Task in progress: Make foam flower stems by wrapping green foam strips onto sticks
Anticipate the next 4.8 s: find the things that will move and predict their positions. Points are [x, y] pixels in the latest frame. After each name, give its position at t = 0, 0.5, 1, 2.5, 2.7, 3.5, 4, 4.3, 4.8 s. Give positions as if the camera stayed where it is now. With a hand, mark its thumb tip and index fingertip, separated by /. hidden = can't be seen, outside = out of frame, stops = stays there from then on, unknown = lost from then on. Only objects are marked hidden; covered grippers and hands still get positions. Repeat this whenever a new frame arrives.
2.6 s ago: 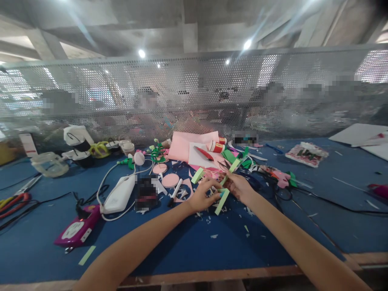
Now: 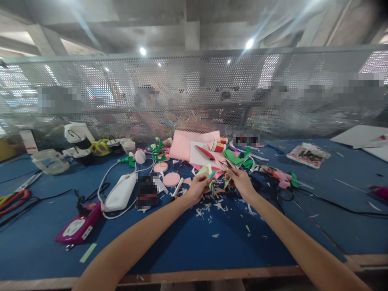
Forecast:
left hand: [214, 178]/[211, 181] [220, 185]/[217, 188] [222, 187]/[216, 190] [207, 173]/[208, 172] [217, 181]/[214, 173] [219, 183]/[221, 182] [215, 179]/[214, 184] [210, 174]/[212, 177] [204, 170]/[204, 175]
right hand: [226, 169]/[226, 175] [220, 174]/[222, 185] unknown

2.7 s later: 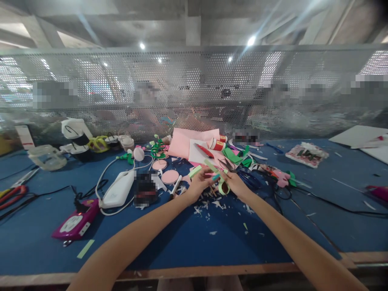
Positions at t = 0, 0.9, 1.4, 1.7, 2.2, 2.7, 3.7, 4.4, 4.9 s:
long light green foam strip: [221, 181] [219, 184] [217, 184] [217, 178] [212, 176] [221, 172] [225, 185] [217, 173] [229, 186]
left hand: [215, 180]/[212, 171] [218, 181]/[219, 180] [213, 177]/[212, 182] [209, 172]/[210, 175] [202, 168]/[203, 173] [203, 166]/[202, 171] [216, 190]/[220, 193] [212, 176]/[209, 181] [221, 198]/[221, 198]
right hand: [218, 171]/[219, 182] [214, 177]/[209, 182] [214, 177]/[209, 186] [219, 171]/[213, 178] [243, 162]/[236, 165] [212, 177]/[206, 188] [218, 170]/[213, 171] [222, 170]/[221, 170] unknown

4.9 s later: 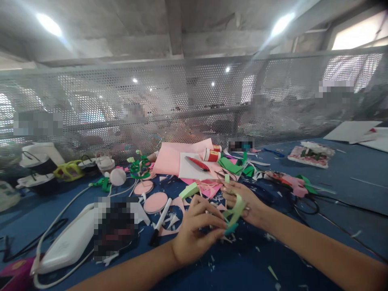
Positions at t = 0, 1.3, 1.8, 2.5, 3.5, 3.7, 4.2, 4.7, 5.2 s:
long light green foam strip: [236, 208] [216, 221] [202, 220] [214, 194] [214, 189] [213, 190] [209, 190] [216, 191] [214, 190]
left hand: [228, 232]/[227, 232] [211, 226]/[229, 221] [209, 223]/[216, 209] [206, 200]/[205, 207] [202, 195]/[199, 203] [202, 195]/[200, 203] [200, 193]/[198, 202] [204, 197]/[200, 204] [204, 197]/[202, 205]

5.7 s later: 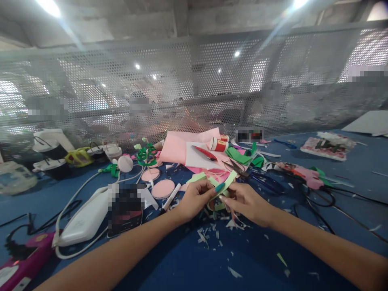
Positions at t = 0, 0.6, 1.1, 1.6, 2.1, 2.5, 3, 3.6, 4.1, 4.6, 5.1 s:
long light green foam strip: [221, 188] [221, 198] [223, 192] [225, 193] [225, 193] [222, 193] [217, 196] [215, 197] [216, 198] [219, 200] [213, 188]
left hand: [220, 190]/[214, 197] [216, 185]/[214, 190] [204, 179]/[201, 170] [231, 210]/[224, 194] [224, 200]/[217, 200] [227, 205]/[223, 197] [226, 203]/[225, 196] [224, 203]/[218, 188] [227, 205]/[224, 195] [225, 207]/[224, 200] [219, 193]/[220, 192]
right hand: [222, 197]/[223, 202] [220, 187]/[227, 203] [222, 185]/[231, 203] [220, 193]/[232, 205] [222, 188]/[235, 204] [221, 191]/[235, 205] [224, 194]/[224, 197] [227, 200]/[219, 203] [226, 198]/[220, 201] [227, 201]/[221, 204] [226, 194]/[224, 178]

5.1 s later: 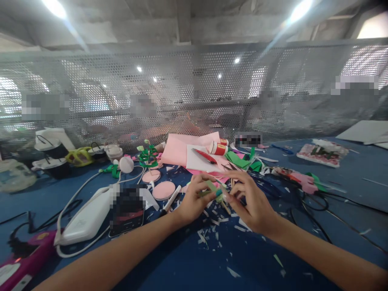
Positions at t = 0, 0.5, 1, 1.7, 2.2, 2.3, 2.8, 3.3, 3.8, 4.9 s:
long light green foam strip: [214, 190] [213, 185] [209, 182] [217, 193] [222, 198] [222, 199] [223, 200] [224, 202] [219, 187] [221, 186]
left hand: [220, 194]/[220, 194] [214, 188]/[214, 188] [213, 187]/[210, 192] [223, 200]/[221, 198] [220, 194]/[220, 195] [221, 195]/[219, 196] [220, 193]/[216, 198] [221, 196]/[221, 196] [214, 185]/[216, 189] [213, 184]/[210, 188]

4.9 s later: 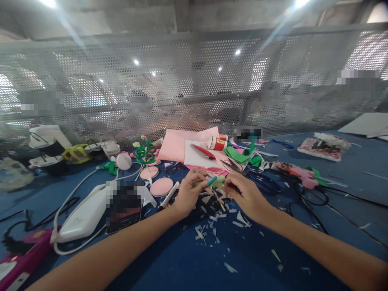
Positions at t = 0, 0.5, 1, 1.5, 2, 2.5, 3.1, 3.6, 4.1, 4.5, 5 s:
long light green foam strip: [218, 183] [220, 188] [221, 186] [221, 186] [220, 184] [219, 186] [219, 184] [219, 188] [218, 188] [218, 191] [220, 195]
left hand: [210, 181]/[207, 185] [217, 191]/[216, 192] [216, 188]/[214, 191] [208, 183]/[210, 189] [211, 185]/[209, 173] [218, 193]/[220, 186] [216, 191]/[214, 197] [219, 194]/[221, 191] [224, 199]/[222, 192] [216, 189]/[219, 197] [224, 204]/[219, 201]
right hand: [223, 185]/[230, 193] [226, 180]/[229, 191] [226, 179]/[231, 190] [224, 182]/[229, 195] [225, 181]/[230, 193] [222, 184]/[228, 193] [218, 192]/[222, 197] [222, 186]/[227, 195] [222, 185]/[227, 195] [219, 187]/[225, 197] [219, 188]/[225, 198]

